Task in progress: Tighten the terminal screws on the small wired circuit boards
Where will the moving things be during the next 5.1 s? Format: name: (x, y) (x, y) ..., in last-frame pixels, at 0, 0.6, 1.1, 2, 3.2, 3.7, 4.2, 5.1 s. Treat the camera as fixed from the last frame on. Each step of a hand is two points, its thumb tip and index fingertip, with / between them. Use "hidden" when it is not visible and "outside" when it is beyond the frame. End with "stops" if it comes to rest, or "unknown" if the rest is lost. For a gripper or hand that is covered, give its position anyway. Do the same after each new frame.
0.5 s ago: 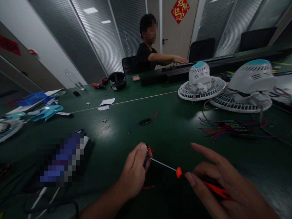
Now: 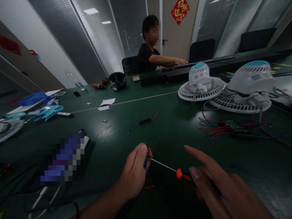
right hand: (196, 172)/(185, 151) (193, 173)/(189, 147) (195, 167)/(186, 145) (196, 175)/(196, 145) (194, 173)/(193, 145) (195, 172)/(184, 151) (194, 173)/(188, 150) (194, 174)/(186, 153)

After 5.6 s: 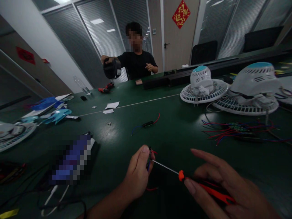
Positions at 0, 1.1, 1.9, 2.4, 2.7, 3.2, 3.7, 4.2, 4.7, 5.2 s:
orange and black screwdriver: (188, 178) (189, 174) (187, 173) (186, 175) (185, 173) (186, 175) stops
small wired circuit board: (150, 157) (147, 152) (145, 151) (145, 151) (144, 151) (144, 152) stops
left hand: (149, 145)/(153, 156) (150, 158)/(152, 138) (148, 156)/(150, 138) (149, 157)/(150, 137) (147, 156)/(149, 137) stops
right hand: (194, 182)/(191, 155) (197, 165)/(186, 150) (197, 174)/(190, 151) (196, 171)/(188, 150) (194, 172)/(189, 148) (199, 169)/(189, 150) (198, 171)/(189, 152) (199, 171)/(193, 150) (197, 170)/(190, 150) (204, 171)/(193, 149)

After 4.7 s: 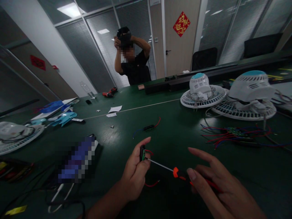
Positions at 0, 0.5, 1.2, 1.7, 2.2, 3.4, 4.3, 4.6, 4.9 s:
left hand: (147, 159)/(148, 140) (147, 159)/(148, 140) (147, 158)/(148, 140) (147, 160)/(148, 140) (147, 159)/(149, 140) (147, 159)/(149, 141) (147, 160)/(149, 141) (148, 159)/(149, 143) (147, 157)/(150, 145)

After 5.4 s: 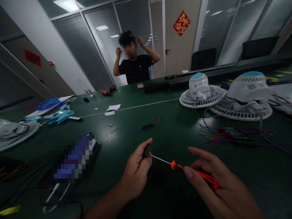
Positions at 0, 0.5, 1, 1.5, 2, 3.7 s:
orange and black screwdriver: (179, 167) (181, 160) (187, 151) (188, 151) (187, 151) hidden
small wired circuit board: (146, 151) (143, 143) (148, 128) (145, 127) (145, 127) (147, 127)
left hand: (150, 155)/(151, 140) (147, 142)/(148, 140) (150, 130)/(152, 126) (147, 128)/(149, 124) (146, 128)/(148, 125) (180, 169)/(178, 172)
right hand: (189, 168)/(186, 153) (189, 161)/(189, 149) (196, 149)/(195, 143) (195, 148)/(195, 143) (194, 148)/(192, 144) unknown

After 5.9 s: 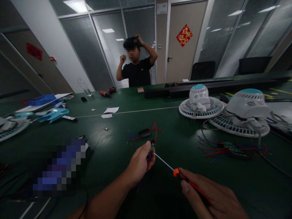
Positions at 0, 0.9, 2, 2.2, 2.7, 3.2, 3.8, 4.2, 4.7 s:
orange and black screwdriver: (180, 176) (182, 175) (184, 179) (186, 173) (182, 168) (182, 169) (183, 170) stops
left hand: (151, 141)/(155, 153) (152, 144)/(156, 155) (155, 146)/(157, 157) (154, 144)/(156, 155) stops
right hand: (185, 190)/(174, 173) (187, 169)/(178, 176) (183, 181)/(190, 203) (195, 165)/(186, 163) (190, 161)/(179, 176) (187, 165)/(181, 181) (185, 169)/(189, 192) (188, 168)/(191, 191) (187, 169)/(181, 172)

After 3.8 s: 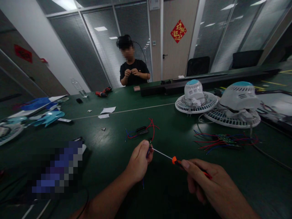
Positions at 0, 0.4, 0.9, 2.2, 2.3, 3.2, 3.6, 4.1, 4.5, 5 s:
right hand: (181, 161)/(185, 183) (183, 160)/(187, 181) (182, 162)/(178, 165) (192, 162)/(185, 151) (196, 161)/(187, 148) (190, 165)/(189, 146) (194, 160)/(187, 145) (191, 165)/(188, 146) (191, 163)/(189, 145) (190, 162)/(186, 146)

